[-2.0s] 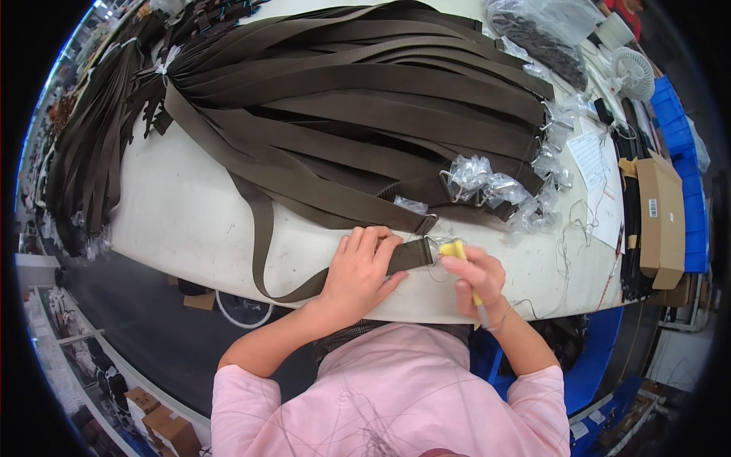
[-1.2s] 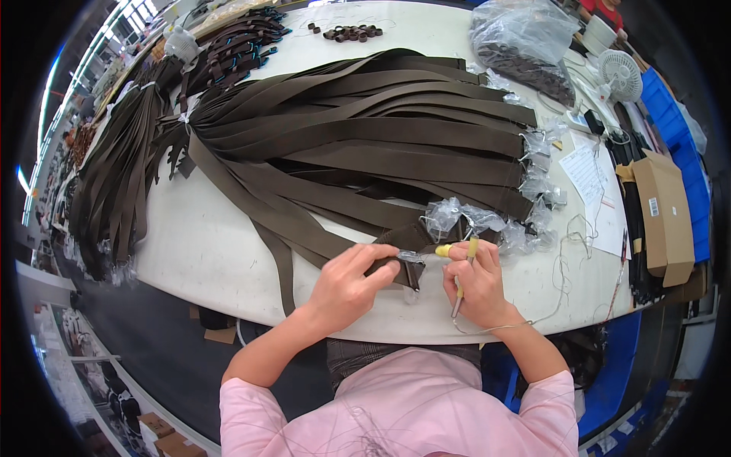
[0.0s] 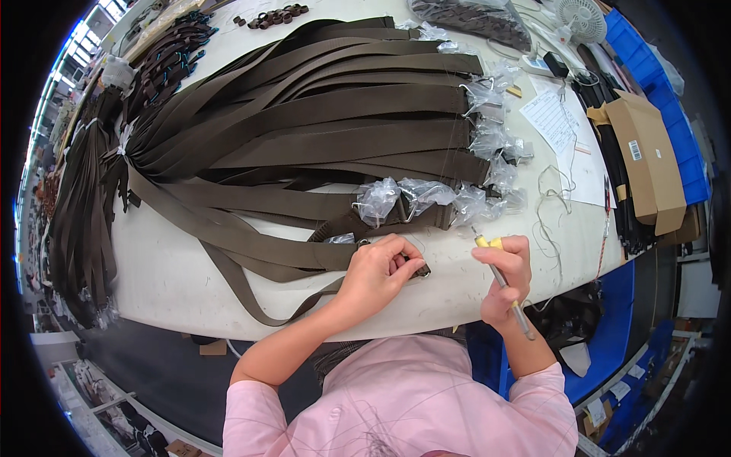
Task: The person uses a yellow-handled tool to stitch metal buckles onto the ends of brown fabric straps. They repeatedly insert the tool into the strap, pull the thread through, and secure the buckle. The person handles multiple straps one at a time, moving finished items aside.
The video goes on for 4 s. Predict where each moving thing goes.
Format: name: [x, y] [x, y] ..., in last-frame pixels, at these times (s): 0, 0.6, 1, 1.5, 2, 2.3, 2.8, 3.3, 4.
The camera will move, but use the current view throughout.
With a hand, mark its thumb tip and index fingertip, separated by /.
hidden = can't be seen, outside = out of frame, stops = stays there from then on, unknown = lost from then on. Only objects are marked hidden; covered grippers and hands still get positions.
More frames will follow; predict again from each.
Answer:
yellow-handled corded pen tool: [503, 281] [509, 304] [446, 292] [462, 282] [438, 290] [451, 279] [447, 280] [475, 267] [459, 268]
left hand: [420, 267]/[415, 263] [425, 290]/[429, 259] [378, 295]/[387, 265] [392, 306]/[397, 275] [381, 301]/[389, 273] [383, 282]/[395, 268] [384, 288]/[379, 283] [407, 274]/[406, 271] [407, 271]/[407, 268]
right hand: [506, 294]/[475, 256] [499, 313]/[488, 285] [404, 302]/[429, 284] [435, 285]/[447, 281] [419, 288]/[425, 288] [432, 277]/[436, 279] [424, 277]/[433, 273] [461, 242]/[444, 271] [436, 248]/[431, 271]

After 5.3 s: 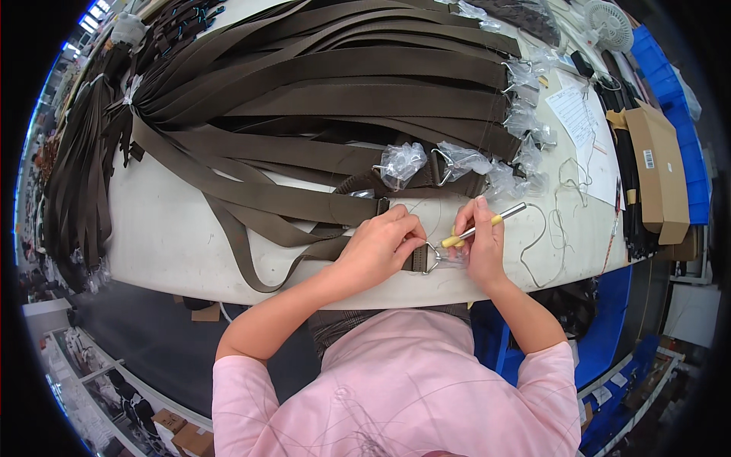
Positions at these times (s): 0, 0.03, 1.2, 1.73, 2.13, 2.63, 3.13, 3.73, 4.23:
left hand: [419, 249]/[423, 237] [418, 247]/[421, 236] [414, 238]/[413, 237] [396, 271]/[404, 253] [403, 254]/[405, 245] [402, 254]/[404, 247] [400, 252]/[403, 245] [418, 242]/[413, 227] [417, 242]/[412, 230]
right hand: [479, 198]/[458, 231] [479, 198]/[458, 231] [454, 203]/[443, 232] [488, 199]/[464, 229] [459, 206]/[449, 236] [453, 206]/[446, 235] [451, 208]/[445, 234] [470, 198]/[457, 233] [449, 210]/[445, 238]

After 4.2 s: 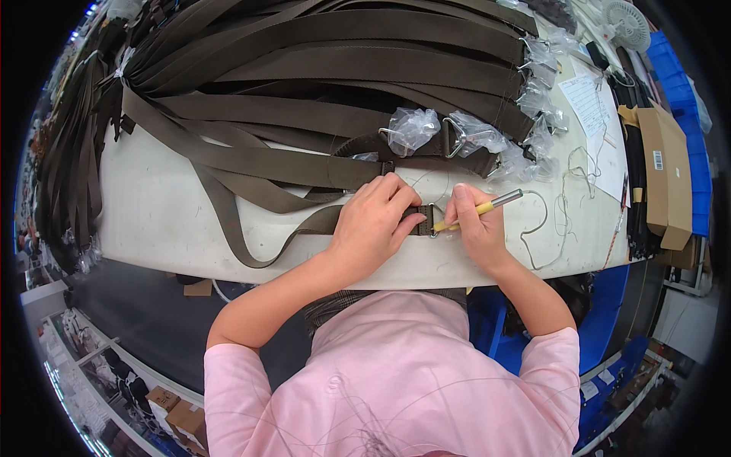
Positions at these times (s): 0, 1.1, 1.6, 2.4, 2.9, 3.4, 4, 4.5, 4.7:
left hand: [417, 220]/[412, 207] [414, 221]/[406, 213] [414, 218]/[407, 213] [409, 211]/[408, 209] [383, 231]/[385, 226] [409, 209]/[412, 203] [409, 205]/[410, 203] [395, 219]/[405, 203] [341, 246]/[360, 225]
right hand: [454, 188]/[448, 218] [480, 171]/[459, 203] [470, 171]/[449, 199] [455, 174]/[441, 199] [467, 173]/[447, 201] [469, 169]/[446, 199] [453, 174]/[438, 201] [462, 173]/[443, 200] [457, 198]/[443, 212]

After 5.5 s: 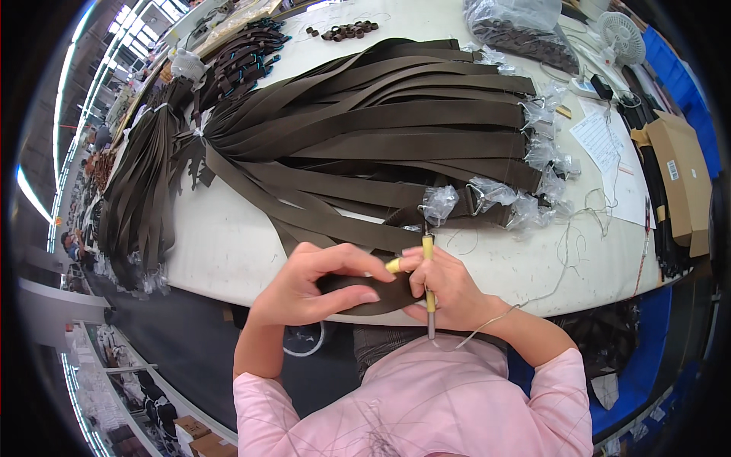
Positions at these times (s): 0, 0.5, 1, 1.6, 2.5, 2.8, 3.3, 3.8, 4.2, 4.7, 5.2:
yellow-handled corded pen tool: [429, 286] [447, 288] [448, 278] [464, 279] [393, 269] [380, 267] [380, 267] [378, 268] [376, 270] [378, 266] [483, 260]
brown strap with metal buckle: [365, 297] [301, 272] [257, 267] [273, 274] [283, 275] [285, 275] [285, 275] [285, 274] [285, 274] [285, 274] [276, 274]
left hand: [379, 298]/[384, 275] [295, 257]/[281, 245] [311, 276]/[307, 260] [321, 282]/[314, 279] [338, 286]/[336, 285] [336, 283]/[336, 282] [336, 283]/[334, 282] [334, 281]/[332, 278] [334, 280]/[332, 278] [329, 281]/[329, 283] [406, 285]/[396, 272]
right hand: [399, 307]/[419, 290] [424, 299]/[435, 284] [438, 284]/[440, 277] [443, 280]/[453, 275] [372, 249]/[368, 281] [357, 249]/[364, 278] [360, 249]/[364, 276] [356, 252]/[363, 276] [355, 254]/[361, 278] [362, 246]/[365, 272] [476, 249]/[466, 240]

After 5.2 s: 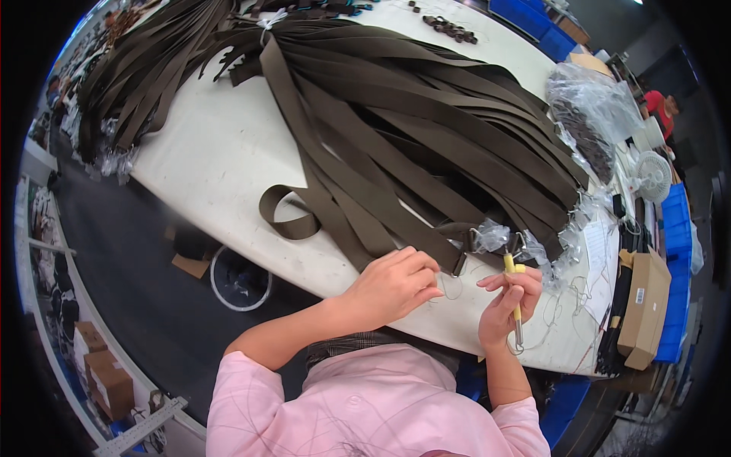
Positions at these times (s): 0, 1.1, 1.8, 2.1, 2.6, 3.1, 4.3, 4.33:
yellow-handled corded pen tool: [514, 302] [469, 303] [452, 314] [470, 315] [485, 317] [484, 309] [531, 314] [530, 313]
brown strap with metal buckle: [455, 231] [447, 283] [374, 271] [378, 261] [437, 288] [441, 287] [400, 257] [400, 257]
left hand: [432, 295]/[428, 280] [425, 287]/[447, 270] [414, 306]/[436, 280] [420, 301]/[439, 270] [409, 292]/[422, 278] [412, 287]/[428, 276] [445, 293]/[441, 287] [445, 291]/[440, 285]
right hand: [515, 291]/[504, 278] [441, 303]/[463, 303] [435, 315]/[448, 313] [450, 311]/[464, 310] [455, 312]/[477, 313] [460, 305]/[478, 306] [530, 315]/[516, 288] [530, 307]/[512, 289]

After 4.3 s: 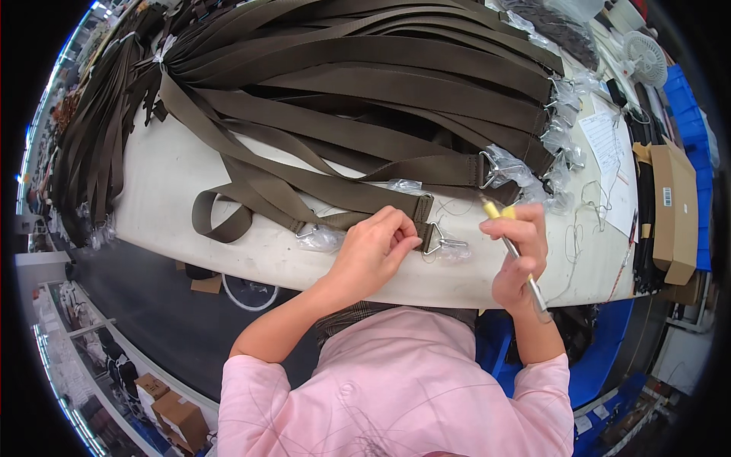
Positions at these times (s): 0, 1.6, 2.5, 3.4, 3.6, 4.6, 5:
yellow-handled corded pen tool: [515, 257] [477, 228] [471, 231] [473, 225] [471, 227] stops
right hand: [508, 252]/[486, 228] [465, 198]/[447, 238] [452, 204]/[440, 238] [452, 199]/[444, 235] [449, 201]/[443, 236] [441, 203]/[439, 237] [438, 206]/[438, 239]

